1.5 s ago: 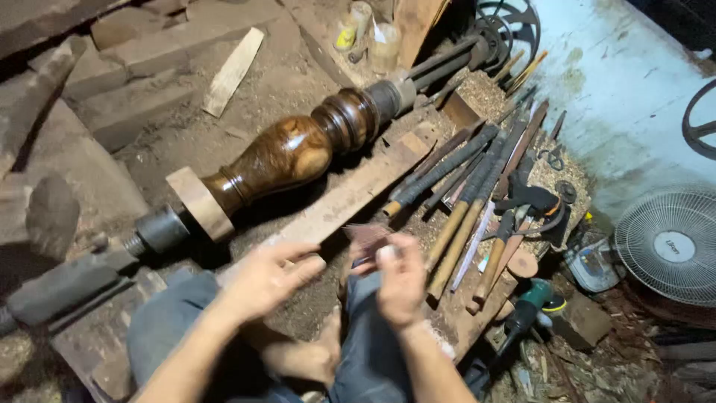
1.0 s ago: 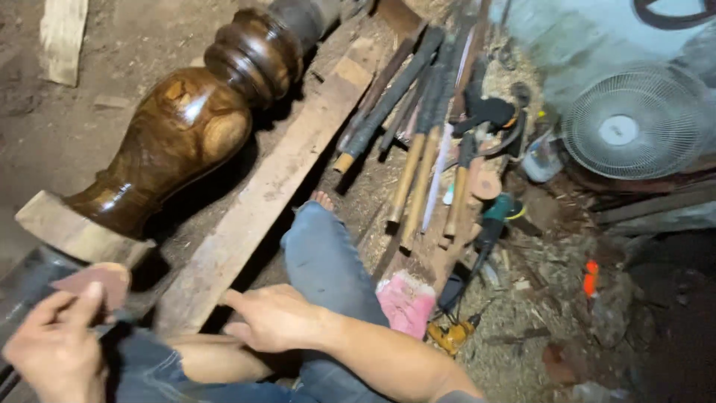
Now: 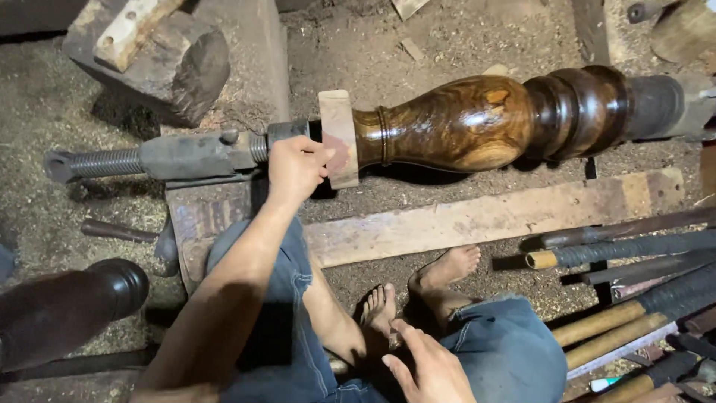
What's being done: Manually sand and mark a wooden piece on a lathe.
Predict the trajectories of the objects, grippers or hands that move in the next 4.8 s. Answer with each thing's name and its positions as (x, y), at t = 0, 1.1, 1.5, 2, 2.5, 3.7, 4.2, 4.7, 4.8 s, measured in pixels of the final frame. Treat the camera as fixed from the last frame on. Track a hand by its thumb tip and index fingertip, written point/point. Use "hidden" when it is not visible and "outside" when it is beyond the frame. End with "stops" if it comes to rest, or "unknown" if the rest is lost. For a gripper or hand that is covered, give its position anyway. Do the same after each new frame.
reddish sandpaper piece: (333, 153) (334, 153) (319, 149) hidden hidden hidden (331, 238) (387, 179) (382, 181)
teal pencil: hidden hidden hidden hidden hidden hidden outside (629, 118) (597, 124)
left hand: (332, 150)/(326, 155) (325, 152)/(319, 155) (319, 156)/(317, 160) (416, 156)/(412, 141) (432, 144)/(432, 151) unknown
right hand: (388, 360)/(398, 317) (351, 163)/(362, 151) (344, 168)/(320, 144) unknown

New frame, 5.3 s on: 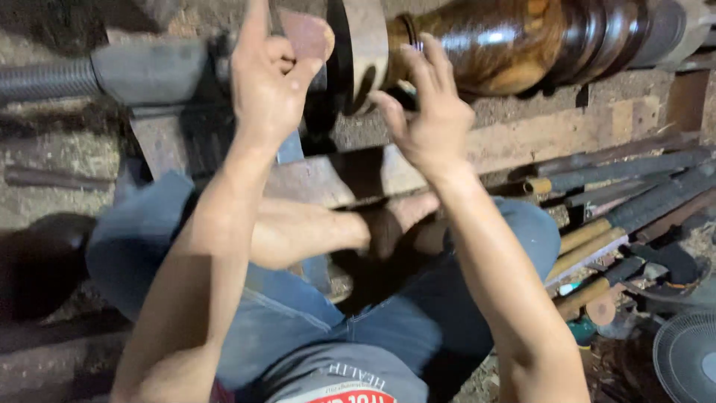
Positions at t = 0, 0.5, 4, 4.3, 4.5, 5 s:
reddish sandpaper piece: (307, 36) (274, 50) (577, 80) (584, 83) (587, 78) (541, 102)
teal pencil: (412, 34) (343, 27) (588, 116) (594, 119) (598, 117) (569, 133)
glossy turned wooden leg: (492, 43) (476, 55) hidden hidden (501, 41) (495, 36)
left hand: (317, 65)/outside (286, 77)/(232, 5) unknown
right hand: (377, 94)/(409, 49) (331, 26)/(341, 11) (581, 87)/(563, 109) (575, 84)/(564, 104) (574, 89)/(564, 106) (526, 114)/(528, 125)

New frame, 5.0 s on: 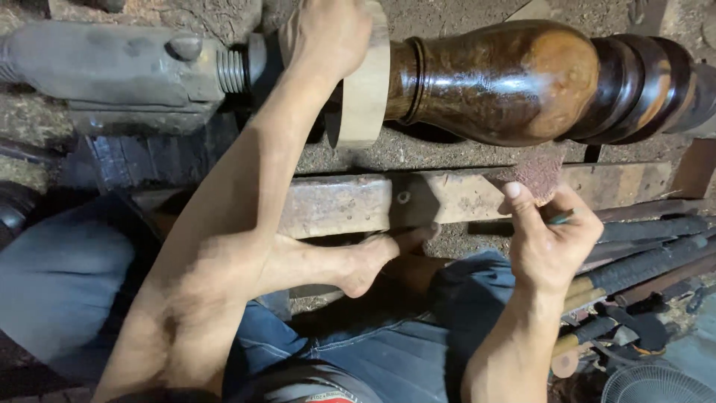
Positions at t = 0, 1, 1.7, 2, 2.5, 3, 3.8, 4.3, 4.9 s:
reddish sandpaper piece: (535, 176) (551, 172) (552, 175) (544, 172) (527, 166) (522, 162) (503, 165) (503, 160) (511, 172)
teal pencil: (558, 218) (570, 226) (579, 228) (575, 223) (566, 219) (562, 214) (541, 215) (552, 213) (571, 222)
glossy turned wooden leg: (506, 84) (500, 80) (507, 82) (507, 75) (528, 73) (519, 73) (516, 109) (521, 96) (511, 93)
left hand: (348, 12)/(349, 12) (375, 47)/(349, 80) outside/(347, 23) (371, 16)/(355, 38) (392, 62)/(371, 73) outside (376, 115)/(350, 88) (386, 43)/(368, 49) (369, 23)/(365, 45)
right hand: (515, 185)/(515, 197) (545, 185)/(538, 207) (548, 187)/(539, 199) (544, 182)/(533, 196) (526, 183)/(529, 192) (524, 179)/(524, 189) (511, 181)/(501, 189) (515, 179)/(509, 193) (522, 192)/(536, 195)

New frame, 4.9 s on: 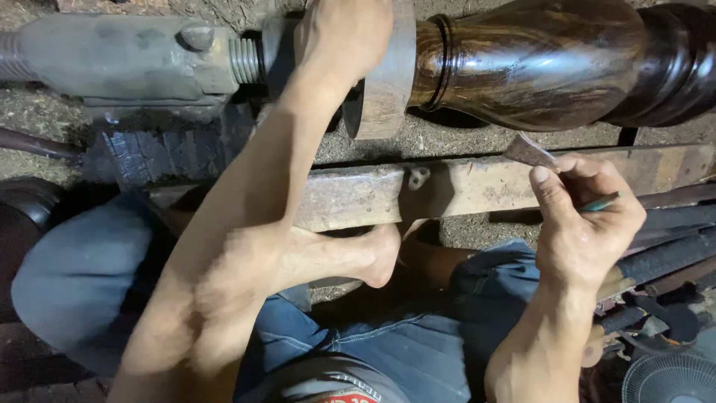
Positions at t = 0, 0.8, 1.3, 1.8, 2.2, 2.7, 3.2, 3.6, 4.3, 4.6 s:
reddish sandpaper piece: (530, 151) (422, 192) (375, 127) (382, 134) (382, 138) (385, 133) (395, 116) (388, 97) (390, 84) (387, 85)
teal pencil: (596, 204) (461, 211) (428, 176) (407, 178) (415, 174) (421, 171) (446, 134) (456, 97) (448, 85) (451, 85)
glossy turned wooden leg: (531, 65) (539, 90) (539, 90) (539, 90) (539, 90) (531, 91) (544, 95) (538, 87) (523, 68) (523, 68)
left hand: outside/(373, 19) (404, 185)/(402, 162) (362, 137)/(360, 136) (367, 133)/(355, 136) (369, 135)/(354, 138) (378, 137)/(358, 127) (384, 109)/(359, 111) (382, 91)/(360, 101) (383, 74)/(359, 100) (366, 53)/(354, 90)
right hand: (542, 173)/(558, 175) (426, 207)/(429, 199) (388, 163)/(412, 143) (382, 154)/(404, 115) (384, 154)/(404, 118) (388, 148)/(412, 113) (395, 132)/(411, 91) (409, 103)/(411, 67) (396, 106)/(404, 63) (399, 100)/(408, 72)

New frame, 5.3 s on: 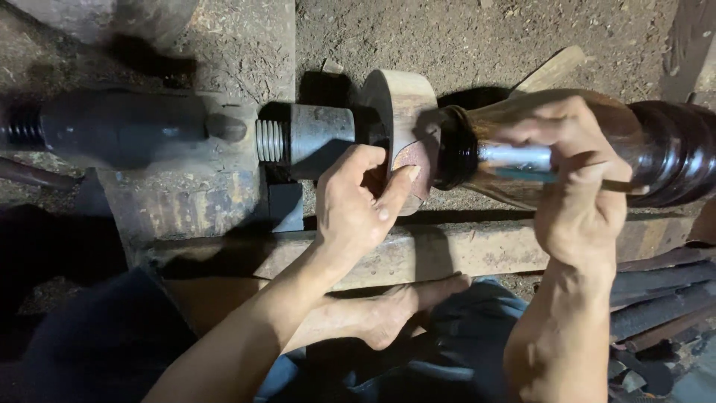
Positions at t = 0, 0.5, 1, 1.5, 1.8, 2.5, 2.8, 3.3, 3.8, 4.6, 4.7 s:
reddish sandpaper piece: (413, 163) (412, 168) (419, 180) (416, 182) (416, 190) (422, 174) (414, 188) (420, 173) (422, 167) (432, 163) (432, 162)
teal pencil: (543, 176) (511, 145) (504, 145) (487, 157) (473, 168) (488, 149) (463, 164) (488, 148) (508, 135) (499, 138) (499, 137)
left hand: (412, 169)/(389, 163) (409, 172)/(396, 167) (415, 177)/(402, 169) (408, 180)/(393, 178) (412, 180)/(387, 184) (410, 177)/(399, 170) (414, 185)/(392, 168) (414, 176)/(396, 167) (412, 174)/(394, 165) (422, 173)/(402, 164) (422, 174)/(403, 165)
right hand: (528, 152)/(496, 144) (573, 125)/(469, 135) (448, 140)/(450, 139) (432, 151)/(445, 152) (417, 165)/(428, 166) (436, 138)/(454, 144) (416, 157)/(426, 162) (436, 140)/(452, 146) (453, 120)/(464, 125) (439, 156)/(456, 124) (439, 155)/(458, 124)

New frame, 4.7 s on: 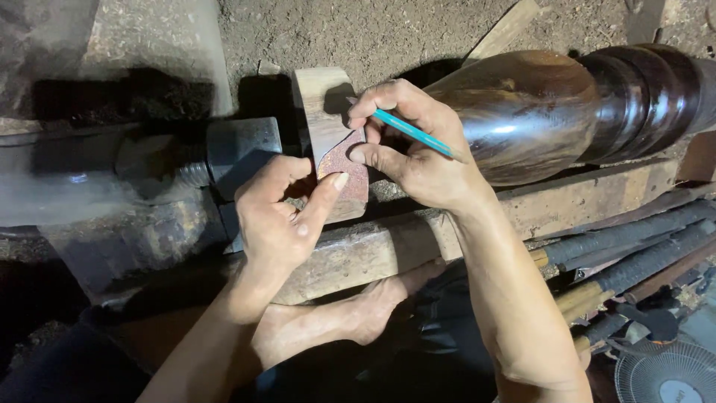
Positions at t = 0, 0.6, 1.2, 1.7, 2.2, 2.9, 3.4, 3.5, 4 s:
reddish sandpaper piece: (345, 166) (336, 172) (342, 192) (342, 194) (336, 187) (344, 159) (334, 161) stops
teal pencil: (407, 129) (406, 130) (381, 131) (382, 130) (405, 116) (374, 233) (342, 237) (345, 239) (347, 242)
left hand: (339, 179)/(318, 172) (334, 181)/(287, 144) (335, 194)/(332, 183) (335, 193)/(330, 181) (336, 190)/(333, 176) (324, 171)/(329, 168) stops
right hand: (351, 157)/(359, 123) (346, 159)/(354, 119) (329, 153)/(351, 152) (332, 148)/(353, 149) (356, 134)/(381, 134) (351, 218)/(349, 212) (323, 216)/(317, 208) (324, 219)/(321, 212) (328, 223)/(326, 217)

